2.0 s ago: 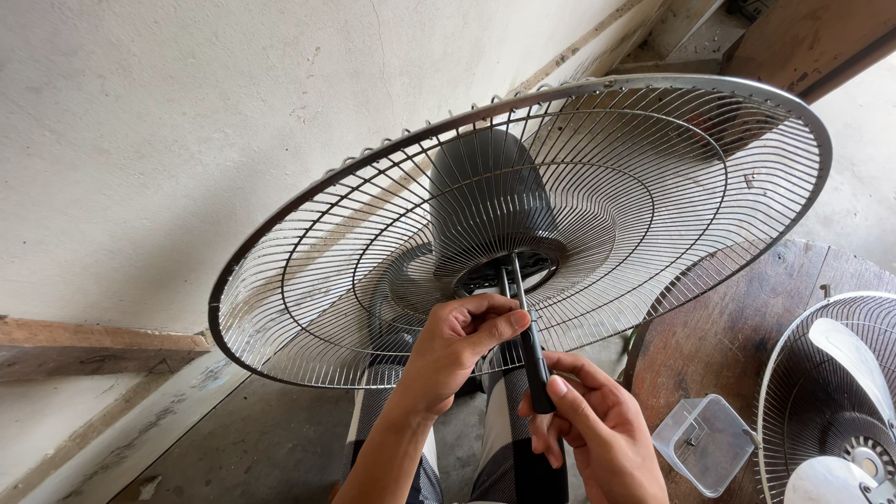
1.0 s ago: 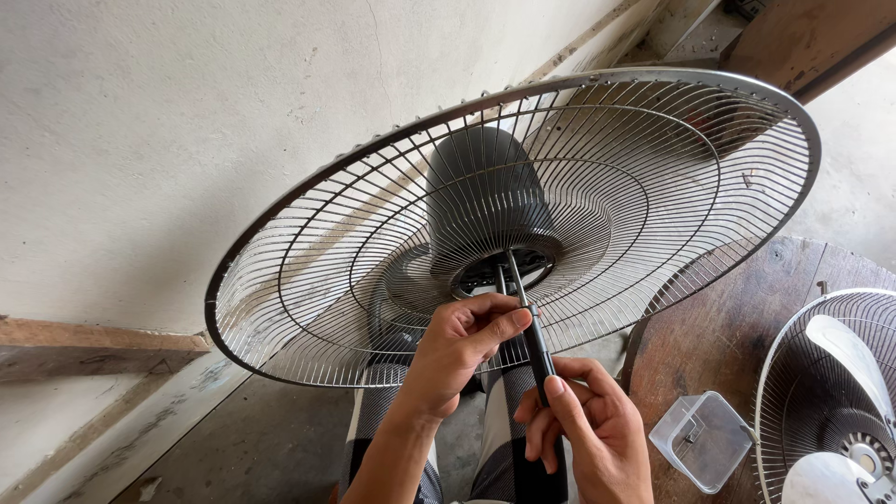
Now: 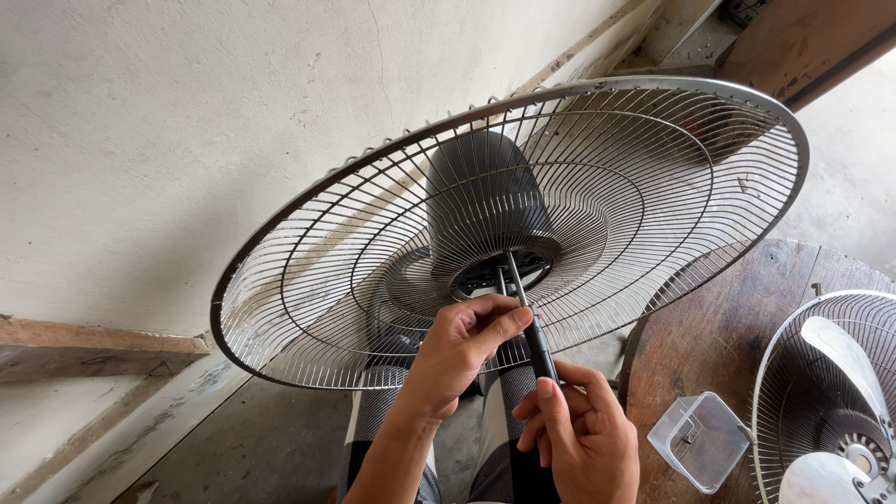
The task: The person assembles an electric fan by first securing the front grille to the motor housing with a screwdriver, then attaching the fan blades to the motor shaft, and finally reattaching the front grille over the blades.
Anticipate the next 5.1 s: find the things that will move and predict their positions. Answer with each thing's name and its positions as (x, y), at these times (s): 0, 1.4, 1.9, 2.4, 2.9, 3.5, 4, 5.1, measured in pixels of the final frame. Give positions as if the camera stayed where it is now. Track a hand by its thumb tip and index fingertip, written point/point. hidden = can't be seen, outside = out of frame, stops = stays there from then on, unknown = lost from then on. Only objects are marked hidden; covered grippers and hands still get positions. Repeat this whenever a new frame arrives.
left hand: (524, 316)/(533, 318) (532, 313)/(535, 322) (528, 314)/(538, 318) (534, 311)/(528, 321) (534, 309)/(527, 318) (528, 313)/(533, 314) (526, 309)/(542, 313) (517, 302)/(544, 304)
right hand: (548, 383)/(542, 372) (538, 383)/(535, 382) (561, 376)/(528, 406) (568, 368)/(546, 417) (536, 375)/(546, 376) (561, 368)/(530, 407) (566, 366)/(541, 406) (543, 377)/(533, 403)

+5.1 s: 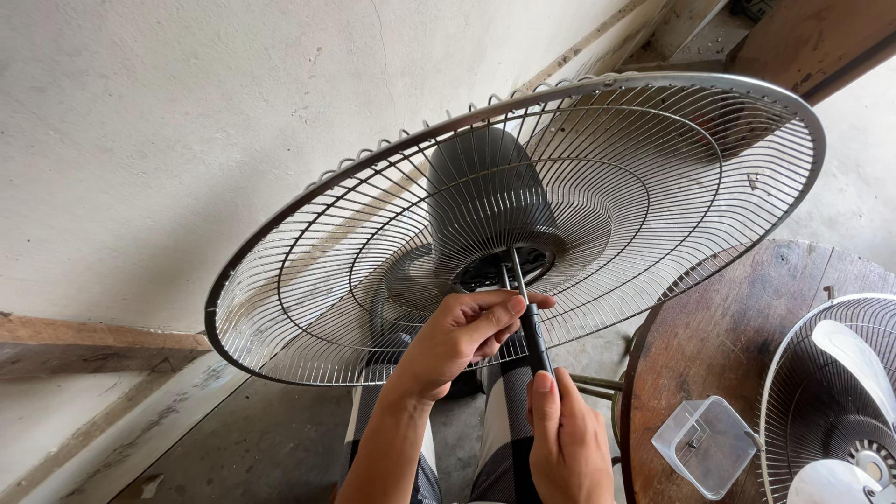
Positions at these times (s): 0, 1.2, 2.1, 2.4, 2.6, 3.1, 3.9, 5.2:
left hand: (521, 302)/(548, 304) (530, 307)/(544, 310) (535, 306)/(536, 307) (545, 304)/(536, 317) (547, 304)/(535, 315) (535, 306)/(555, 304) (541, 298)/(537, 314) (526, 297)/(531, 302)
right hand: (546, 377)/(535, 403) (540, 377)/(547, 393) (570, 367)/(545, 411) (580, 363)/(541, 390) (556, 372)/(562, 367) (563, 363)/(536, 387) (552, 358)/(550, 366) (547, 357)/(533, 382)

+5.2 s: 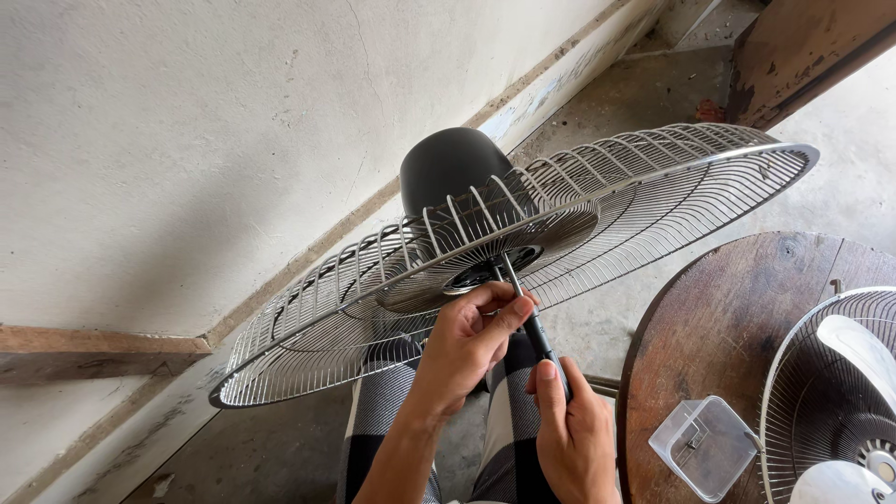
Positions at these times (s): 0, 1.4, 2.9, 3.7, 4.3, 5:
black-handled screwdriver: (533, 328) (536, 335) (535, 328) (533, 307) (531, 298) (540, 300)
standing fan with wire rear grille: (496, 248) (496, 248) (496, 248) (517, 230) (516, 218) (525, 225)
left hand: (526, 305)/(531, 308) (525, 312)/(538, 303) (469, 312)/(467, 305) (496, 247)/(511, 220) (492, 237)/(507, 209) (498, 245)/(513, 223)
right hand: (549, 364)/(535, 389) (540, 366)/(541, 375) (535, 353)/(547, 344) (539, 312)/(523, 343) (554, 295)/(530, 325) (533, 308)/(546, 287)

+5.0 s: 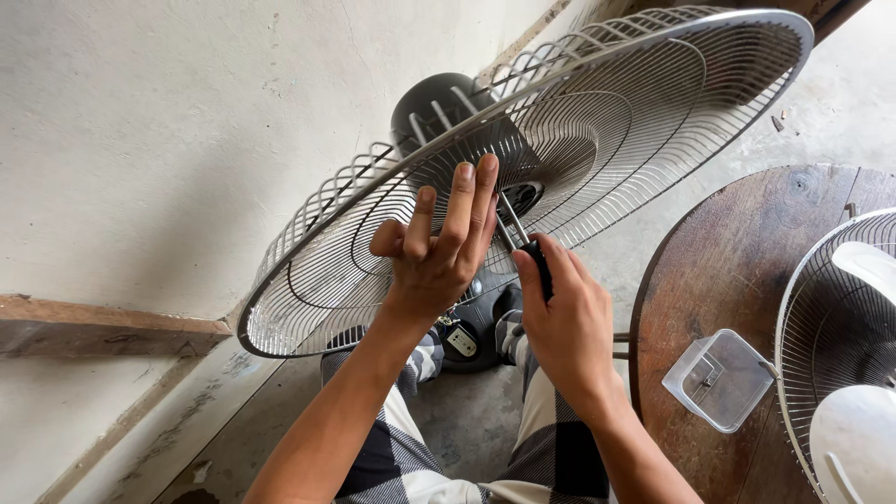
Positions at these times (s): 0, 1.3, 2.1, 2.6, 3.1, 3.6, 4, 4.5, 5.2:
black-handled screwdriver: (528, 245) (533, 236) (526, 250) (527, 249) (524, 255) (521, 267) (514, 276) (512, 276) (525, 271)
standing fan with wire rear grille: (508, 172) (511, 162) (501, 182) (507, 175) (504, 186) (491, 202) (485, 206) (493, 187) (504, 179)
left hand: (486, 197)/(494, 167) (482, 190)/(487, 153) (462, 212)/(469, 179) (468, 205)/(490, 167) (458, 213)/(484, 173) (445, 269)/(396, 246) (427, 299)/(371, 278) (399, 297)/(377, 289) (385, 299)/(390, 292)
right hand: (521, 252)/(534, 233) (553, 219)/(526, 258) (516, 264)/(533, 244) (518, 263)/(533, 245) (515, 266)/(528, 252) (511, 280)/(524, 261) (501, 292)/(516, 271) (499, 291)/(515, 267) (515, 289)/(529, 260)

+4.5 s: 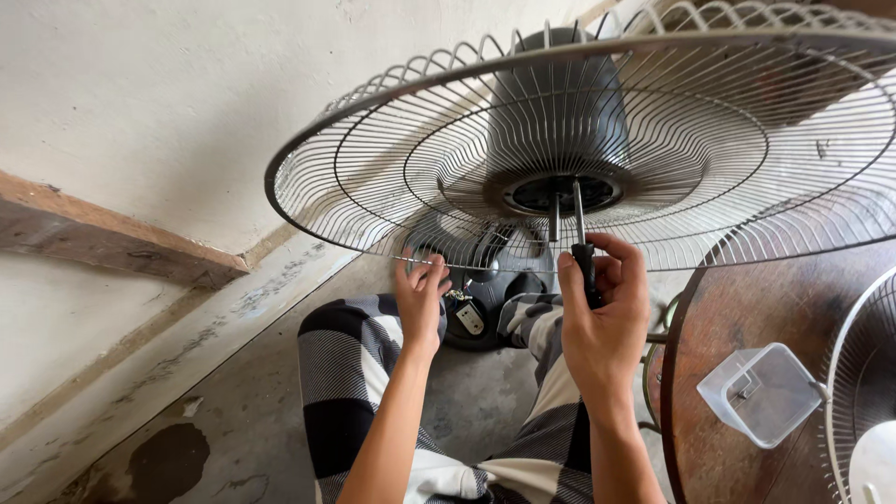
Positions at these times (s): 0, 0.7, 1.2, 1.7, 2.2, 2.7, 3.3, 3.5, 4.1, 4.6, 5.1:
black-handled screwdriver: (582, 248) (599, 245) (602, 240) (605, 234) (603, 232) (599, 229) (593, 245) (622, 258) outside outside outside
standing fan with wire rear grille: (566, 160) (582, 151) (584, 151) (586, 147) (581, 144) (576, 143) (573, 169) (573, 169) (590, 195) (583, 176) (585, 177)
left hand: (436, 261)/(413, 250) (422, 260)/(426, 255) (423, 261)/(427, 255) (427, 265)/(431, 260) (428, 265)/(430, 259) (425, 265)/(428, 258) (432, 264)/(430, 269) (457, 247)/(449, 232) (497, 91)/(480, 45) (512, 16)/outside (500, 49)/(473, 13)
right hand: (566, 261)/(586, 240) (587, 261)/(604, 235) (589, 253)/(611, 231) (595, 241)/(597, 223) (621, 237)/(586, 230) (622, 235)/(595, 229) (596, 257)/(572, 247) (612, 272)/(616, 248) outside outside outside

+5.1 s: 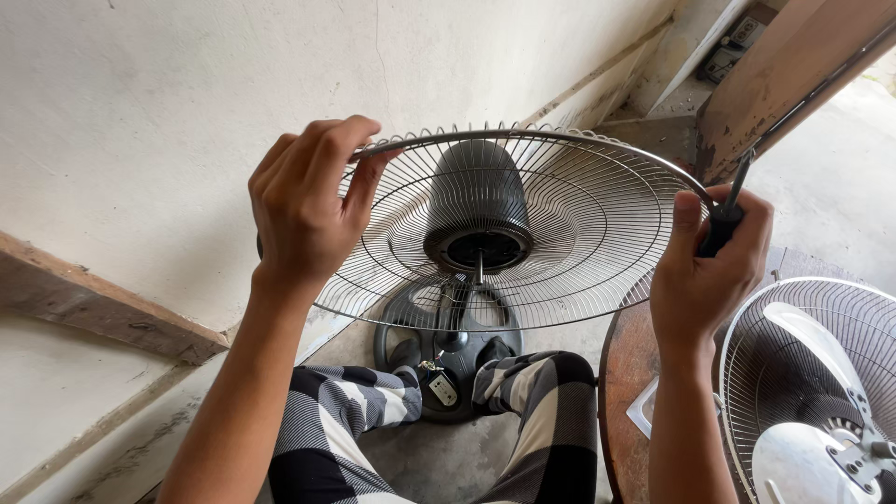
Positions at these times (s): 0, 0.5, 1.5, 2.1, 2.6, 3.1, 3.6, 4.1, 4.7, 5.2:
black-handled screwdriver: (728, 210) (719, 245) (719, 265) (729, 252) (711, 272) (708, 281) (638, 317) (590, 300) (541, 306) (536, 293)
left hand: (393, 148)/(371, 130) (308, 243)/(302, 236) (308, 205)/(312, 207) (308, 220)/(312, 223) (299, 198)/(302, 201) (300, 198)/(299, 208) (293, 211)/(260, 212) (307, 247)/(230, 242) (495, 310)/(465, 234) (495, 270)/(481, 219)
right hand: (683, 196)/(702, 213) (695, 225)/(695, 248) (699, 245)/(699, 269) (705, 233)/(706, 268) (689, 254)/(688, 275) (684, 268)/(683, 290) (621, 319)/(641, 306) (583, 309)/(598, 284) (541, 320)/(549, 294) (534, 305)/(542, 281)

